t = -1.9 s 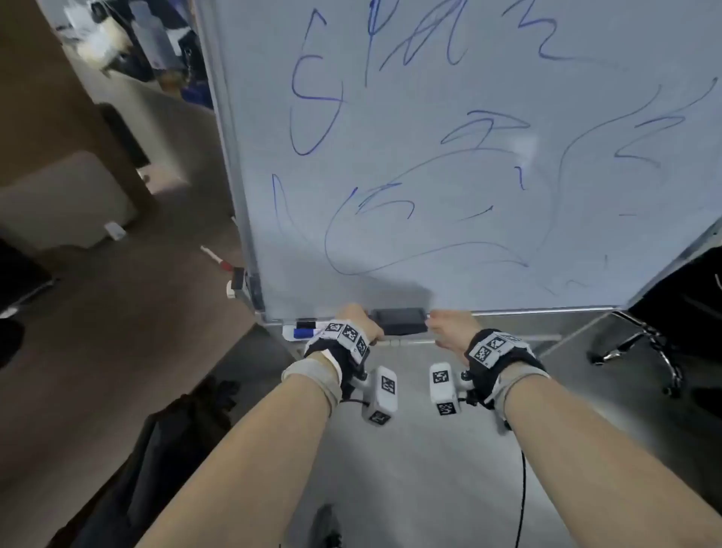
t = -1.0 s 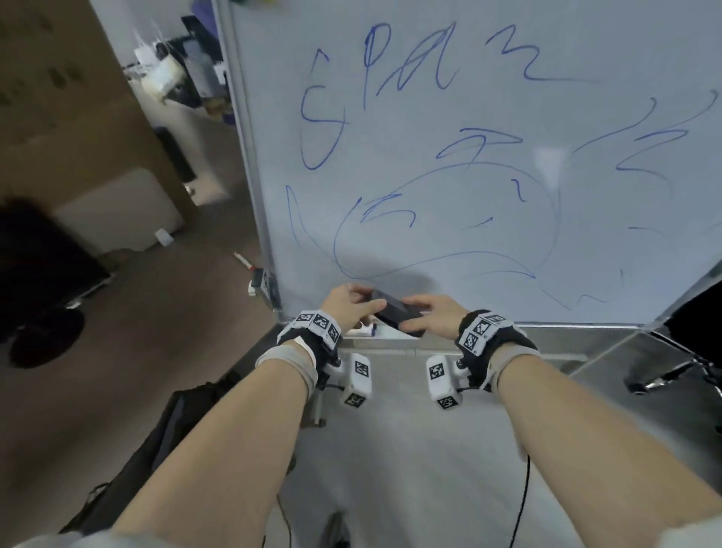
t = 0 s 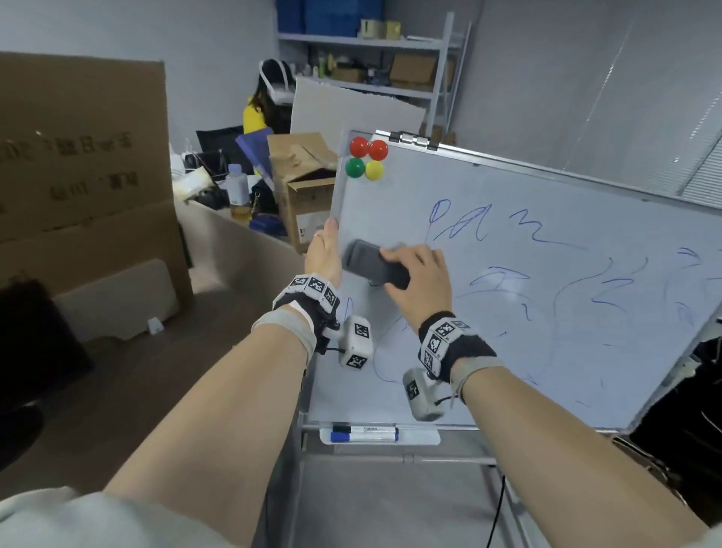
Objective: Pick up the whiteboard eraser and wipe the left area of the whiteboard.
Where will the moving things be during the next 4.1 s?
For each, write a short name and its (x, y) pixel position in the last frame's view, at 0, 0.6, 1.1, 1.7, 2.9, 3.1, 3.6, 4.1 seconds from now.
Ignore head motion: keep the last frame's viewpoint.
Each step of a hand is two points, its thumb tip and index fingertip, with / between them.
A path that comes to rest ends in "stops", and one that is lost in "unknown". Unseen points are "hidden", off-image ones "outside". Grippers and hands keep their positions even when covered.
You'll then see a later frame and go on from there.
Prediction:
dark gray whiteboard eraser: (377, 264) (410, 229) (361, 292) (362, 373) (418, 275) (403, 315) (395, 381) (460, 200)
left hand: (328, 220)/(333, 228) (334, 221)/(344, 240) (316, 278)/(316, 293) (311, 299)/(315, 318) (317, 306)/(323, 325) (315, 308)/(319, 324) (317, 344)/(307, 347) (344, 187)/(344, 207)
right hand: (388, 286)/(385, 255) (420, 255)/(423, 222) (376, 315)/(368, 286) (378, 385)/(368, 368) (425, 299)/(433, 273) (417, 335)/(415, 307) (410, 404)/(405, 378) (463, 223)/(476, 190)

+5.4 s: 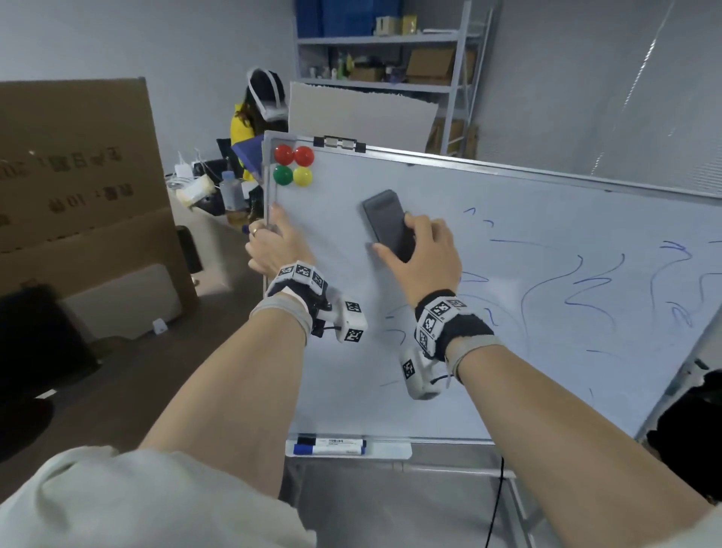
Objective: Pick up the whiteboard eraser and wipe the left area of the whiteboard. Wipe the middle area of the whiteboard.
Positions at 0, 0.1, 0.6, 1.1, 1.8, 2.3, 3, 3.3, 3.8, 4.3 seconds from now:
dark gray whiteboard eraser: (389, 225) (439, 214) (440, 217) (485, 212) (486, 227) (561, 238) (564, 236) (651, 228) (604, 203) (704, 237)
left hand: (270, 207)/(269, 224) (273, 205)/(272, 223) (269, 208)/(265, 224) (392, 179)/(354, 137) (421, 184)/(419, 145) (514, 176)/(502, 145) (535, 175)/(525, 161) (538, 178)/(527, 162) (542, 161)/(528, 160) (617, 171)/(598, 171)
right hand: (378, 245)/(407, 224) (422, 229)/(456, 220) (425, 231)/(456, 219) (470, 226)/(501, 209) (469, 240)/(496, 227) (553, 252)/(580, 233) (554, 250)/(575, 234) (639, 233)/(669, 234) (593, 214)/(618, 201) (692, 240)/(713, 245)

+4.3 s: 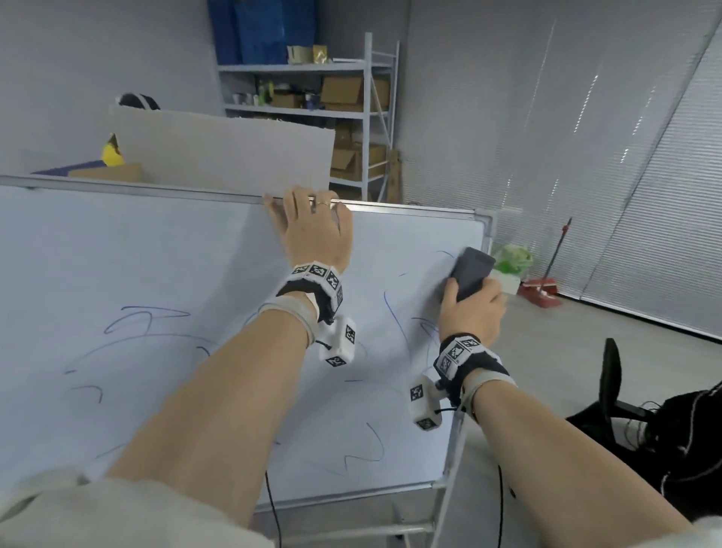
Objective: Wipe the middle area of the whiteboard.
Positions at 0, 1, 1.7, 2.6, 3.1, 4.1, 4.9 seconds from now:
dark gray whiteboard eraser: (469, 275) (399, 277) (433, 322) (429, 324) (395, 327) (368, 329) (164, 322)
left hand: (336, 204)/(332, 203) (348, 210)/(335, 198) (346, 221)/(332, 202) (352, 232)/(337, 204) (349, 236)/(333, 206) (204, 233)/(197, 202) (50, 220)/(56, 188)
right hand: (454, 279)/(483, 283) (396, 295)/(414, 272) (417, 336)/(443, 328) (411, 330)/(436, 338) (376, 335)/(404, 340) (344, 331)/(372, 344) (141, 339)/(180, 325)

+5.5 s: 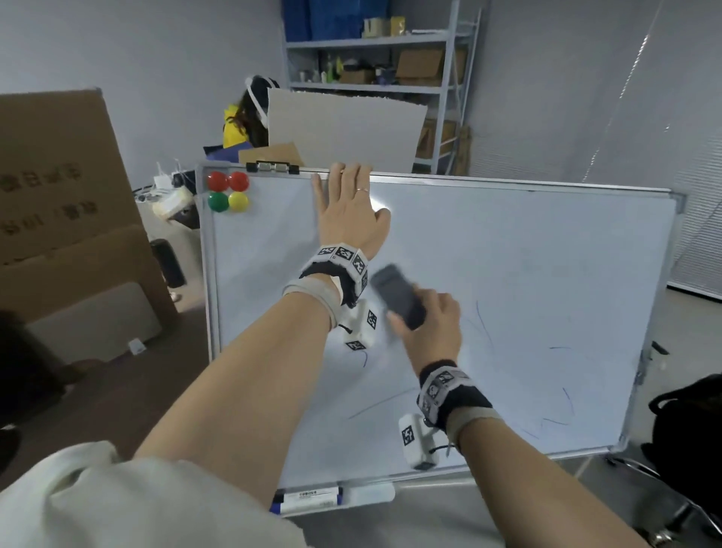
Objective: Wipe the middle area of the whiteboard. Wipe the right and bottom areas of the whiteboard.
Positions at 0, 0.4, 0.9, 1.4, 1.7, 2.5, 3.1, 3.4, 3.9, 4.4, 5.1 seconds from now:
dark gray whiteboard eraser: (398, 296) (377, 298) (361, 324) (357, 400) (366, 349) (418, 417) (400, 367) (421, 405) (439, 355) (441, 382) (486, 290)
left hand: (376, 210)/(365, 168) (314, 245)/(278, 197) (238, 345)/(238, 350) (230, 349)/(237, 347) (237, 364)/(236, 363) (385, 479)/(364, 480) (384, 488)/(373, 486) (386, 476)/(369, 476) (437, 473)/(418, 479) (436, 474)/(413, 472) (444, 475)/(425, 475)
right hand: (391, 316)/(413, 295) (382, 319)/(387, 287) (374, 345)/(371, 315) (371, 420)/(363, 392) (376, 368)/(376, 338) (431, 437)/(425, 408) (415, 384)/(405, 358) (434, 417)/(422, 393) (454, 365)/(441, 342) (454, 388)/(437, 368) (493, 307)/(499, 277)

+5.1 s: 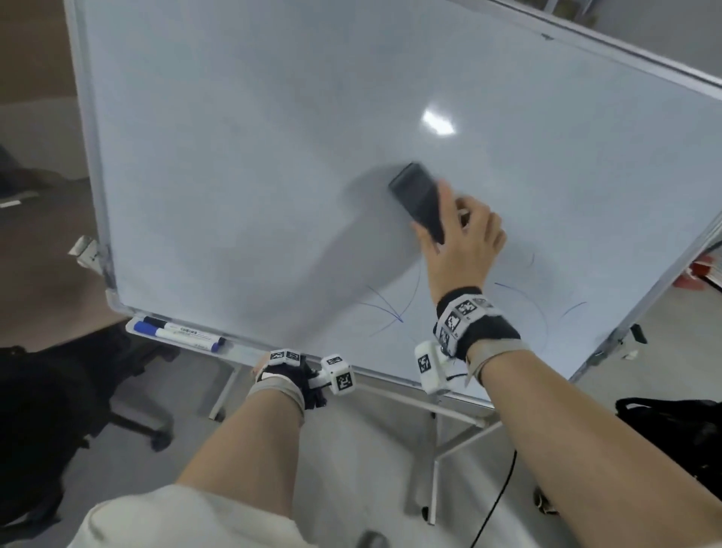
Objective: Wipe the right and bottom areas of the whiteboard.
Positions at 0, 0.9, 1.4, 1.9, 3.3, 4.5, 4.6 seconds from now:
dark gray whiteboard eraser: (421, 201) (375, 263) (425, 255) (419, 272) (462, 316) (493, 378) (500, 373)
left hand: (314, 387)/(301, 380) (312, 350)/(307, 353) (314, 348)/(292, 347) (320, 345)/(349, 353) (359, 362)/(369, 368) (415, 358)/(439, 366) (411, 361)/(436, 369)
right hand: (422, 226)/(444, 186) (390, 287)/(386, 249) (432, 276)/(440, 241) (431, 295)/(430, 258) (473, 340)/(483, 315) (506, 399)/(505, 374) (514, 396)/(513, 371)

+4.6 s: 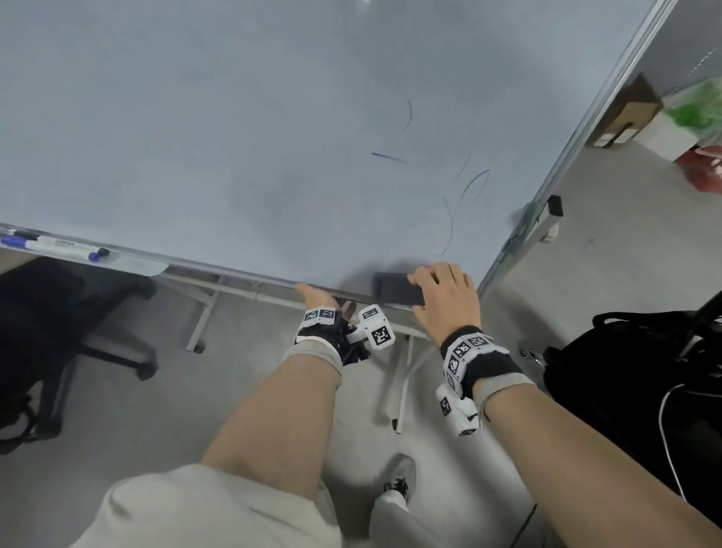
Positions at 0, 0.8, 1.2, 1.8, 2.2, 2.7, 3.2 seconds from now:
dark gray whiteboard eraser: (403, 289) (469, 197) (444, 178) (441, 161) (389, 127) (402, 114) (304, 203)
right hand: (418, 313)/(416, 286) (460, 228)/(495, 205) (451, 212)/(474, 182) (444, 196)/(468, 160) (401, 166)/(418, 118) (408, 155)/(430, 111) (326, 228)/(318, 190)

